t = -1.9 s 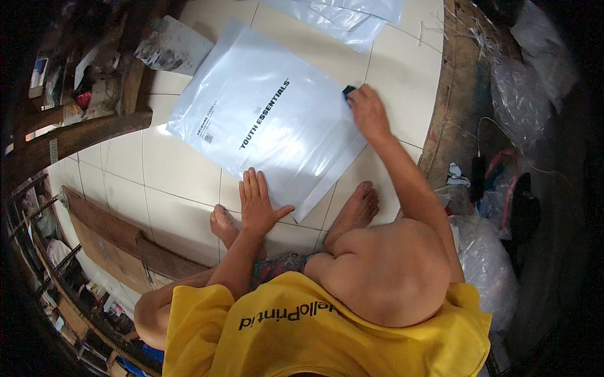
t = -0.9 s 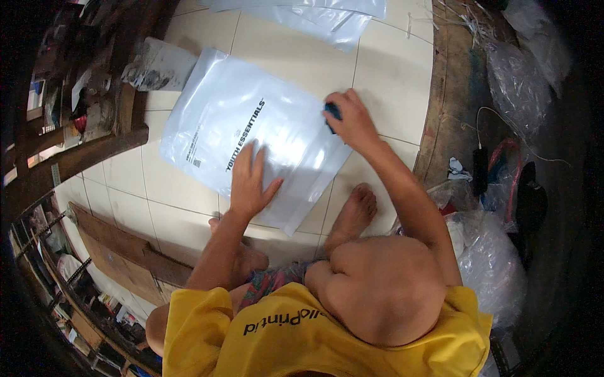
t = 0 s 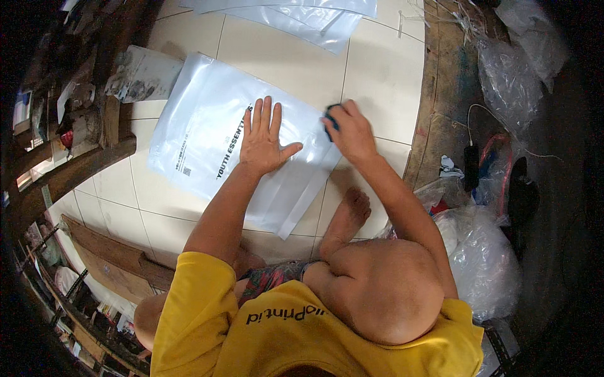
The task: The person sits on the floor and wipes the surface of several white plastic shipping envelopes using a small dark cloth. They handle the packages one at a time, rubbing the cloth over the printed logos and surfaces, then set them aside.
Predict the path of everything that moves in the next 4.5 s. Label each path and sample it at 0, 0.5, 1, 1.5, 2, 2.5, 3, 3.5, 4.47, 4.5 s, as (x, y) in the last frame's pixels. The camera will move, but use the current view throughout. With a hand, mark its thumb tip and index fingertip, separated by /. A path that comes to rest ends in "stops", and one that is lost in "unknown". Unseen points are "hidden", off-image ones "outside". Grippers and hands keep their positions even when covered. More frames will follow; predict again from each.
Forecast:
small dark teal cloth: (331, 120) (367, 147) (354, 157) (351, 154) (334, 151) (339, 153) (336, 154) (318, 165) (319, 168) (317, 170)
left hand: (300, 145)/(275, 105) (298, 147)/(273, 104) (327, 158)/(314, 130) (327, 151)/(329, 153) (310, 144)/(310, 130) (323, 149)/(321, 138) (317, 155)/(321, 141) (304, 158)/(313, 152) (312, 163)/(312, 157) (311, 165)/(312, 159)
right hand: (327, 122)/(334, 119) (364, 141)/(368, 141) (361, 144)/(354, 137) (358, 154)/(347, 143) (348, 135)/(337, 141) (347, 143)/(338, 135) (357, 130)/(346, 138) (329, 168)/(319, 139) (325, 168)/(318, 162) (324, 171)/(317, 164)

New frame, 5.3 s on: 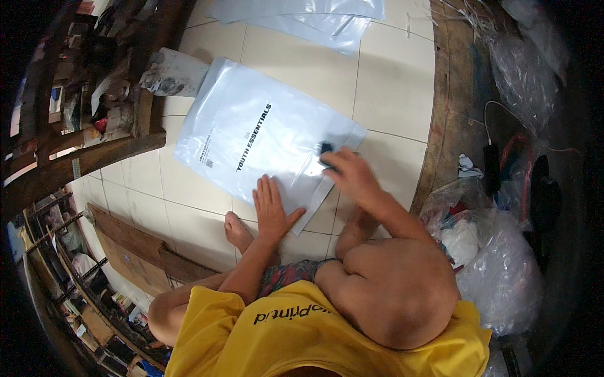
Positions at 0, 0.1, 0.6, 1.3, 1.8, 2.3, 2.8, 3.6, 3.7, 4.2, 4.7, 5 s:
small dark teal cloth: (327, 154) (298, 179) (352, 120) (329, 129) (301, 119) (371, 154) (313, 138) (306, 143) (303, 138) (272, 51) (276, 33) (276, 47)
white plastic shipping envelope: (267, 142) (264, 145) (262, 151) (256, 152) (260, 149) (259, 149) (256, 155) stops
stained translucent plastic jug: (175, 74) (175, 74) (175, 74) (175, 74) (175, 74) (175, 74) (175, 74) (175, 74) (175, 74) (174, 60) (179, 56) (163, 56)
left hand: (303, 209)/(272, 178) (299, 215)/(267, 185) (301, 225)/(265, 191) (297, 233)/(262, 198) (297, 207)/(266, 173) (308, 183)/(281, 147) (292, 149)/(274, 123) (291, 140)/(291, 132) (270, 133)/(263, 127) (173, 71)/(148, 60) (203, 66)/(198, 19) (210, 58)/(222, 22)
right hand: (326, 175)/(328, 164) (305, 196)/(305, 191) (351, 133)/(349, 127) (328, 144)/(328, 140) (301, 134)/(298, 124) (366, 150)/(367, 141) (312, 122)/(302, 119) (301, 144)/(296, 125) (298, 137)/(293, 121) (268, 46)/(264, 37) (271, 30)/(266, 19) (269, 42)/(264, 36)

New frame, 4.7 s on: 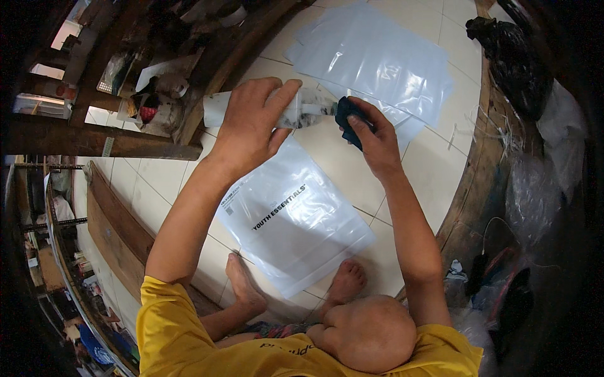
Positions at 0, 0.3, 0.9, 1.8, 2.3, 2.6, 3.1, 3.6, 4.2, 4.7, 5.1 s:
small dark teal cloth: (351, 121) (344, 130) (340, 132) (329, 190) (262, 233) (256, 244) (297, 210) (281, 219) (303, 198) (273, 220) (267, 221)
stained translucent plastic jug: (266, 108) (255, 103) (252, 102) (249, 83) (251, 97) stops
left hand: (282, 127)/(299, 82) (295, 126)/(322, 101) (291, 126)/(318, 101) (240, 74)/(221, 64) (259, 252)/(237, 221) (266, 260)/(242, 229) (267, 265)/(239, 232) stops
right hand: (349, 117)/(346, 101) (341, 124)/(336, 113) (340, 124)/(333, 114) (327, 190)/(325, 171) (261, 238)/(256, 226) (259, 256)/(256, 248) (299, 216)/(294, 207) (286, 227)/(282, 224) (303, 207)/(298, 199) (279, 232)/(276, 227) (278, 232)/(272, 226)

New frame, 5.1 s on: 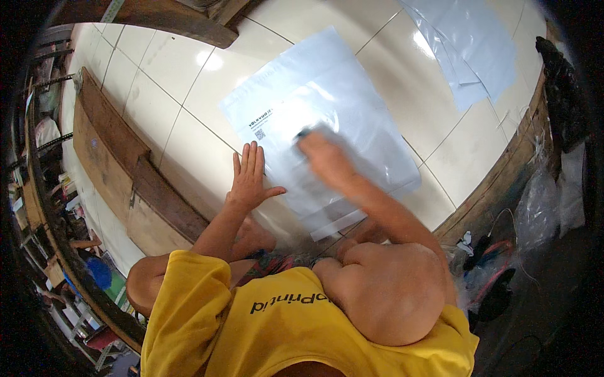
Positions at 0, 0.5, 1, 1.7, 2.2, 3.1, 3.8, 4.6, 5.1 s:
small dark teal cloth: (303, 136) (390, 108) (360, 133) (276, 166) (383, 96) (292, 159) (298, 154) (337, 114) (252, 147)
right hand: (314, 152)/(307, 143) (387, 113)/(388, 101) (366, 130)/(360, 116) (280, 178)/(278, 168) (382, 102)/(384, 98) (304, 163)/(301, 157) (309, 162)/(309, 158) (339, 118)/(340, 109) (259, 152)/(256, 148)

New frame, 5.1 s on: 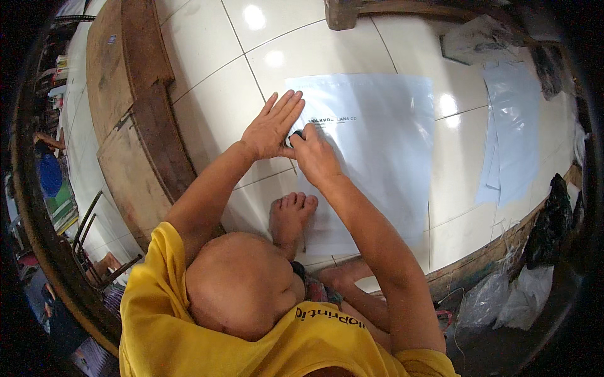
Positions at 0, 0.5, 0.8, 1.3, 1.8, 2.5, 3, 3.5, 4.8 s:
small dark teal cloth: (296, 138) (306, 121) (343, 114) (335, 109) (305, 114) (356, 117) (349, 118) (353, 111) (345, 123)
right hand: (301, 146)/(300, 141) (317, 131)/(316, 123) (337, 122)/(338, 115) (332, 121)/(332, 114) (310, 122)/(310, 118) (346, 125)/(348, 122) (343, 129)/(344, 125) (347, 123)/(350, 115) (348, 119)/(343, 111)

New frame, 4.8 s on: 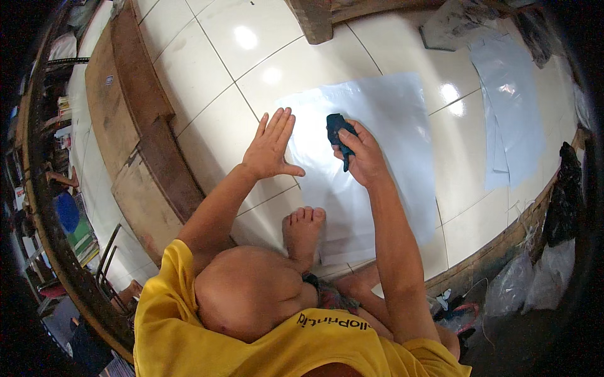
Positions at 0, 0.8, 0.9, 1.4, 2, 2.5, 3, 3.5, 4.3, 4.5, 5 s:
small dark teal cloth: (340, 135) (417, 118) (426, 120) (365, 123) (317, 140) (375, 125) (364, 124) (437, 126) (372, 77) (391, 75) (351, 77)
white plastic shipping envelope: (363, 166) (355, 167) (359, 167) (363, 164) (363, 164) (364, 167) (362, 164) (341, 151) (335, 145) (333, 143) (326, 144)
left hand: (302, 177)/(289, 115) (293, 181)/(280, 122) (295, 180)/(282, 120) (296, 176)/(283, 115) (296, 173)/(284, 112) (300, 173)/(286, 112) (297, 175)/(283, 115) (271, 180)/(253, 122) unknown
right hand: (341, 130)/(336, 123) (414, 120)/(417, 115) (417, 120)/(420, 115) (369, 130)/(371, 131) (327, 144)/(330, 141) (376, 134)/(379, 126) (368, 135)/(369, 129) (436, 121)/(435, 120) (372, 85)/(374, 82) (389, 77)/(393, 72) (357, 86)/(358, 82)

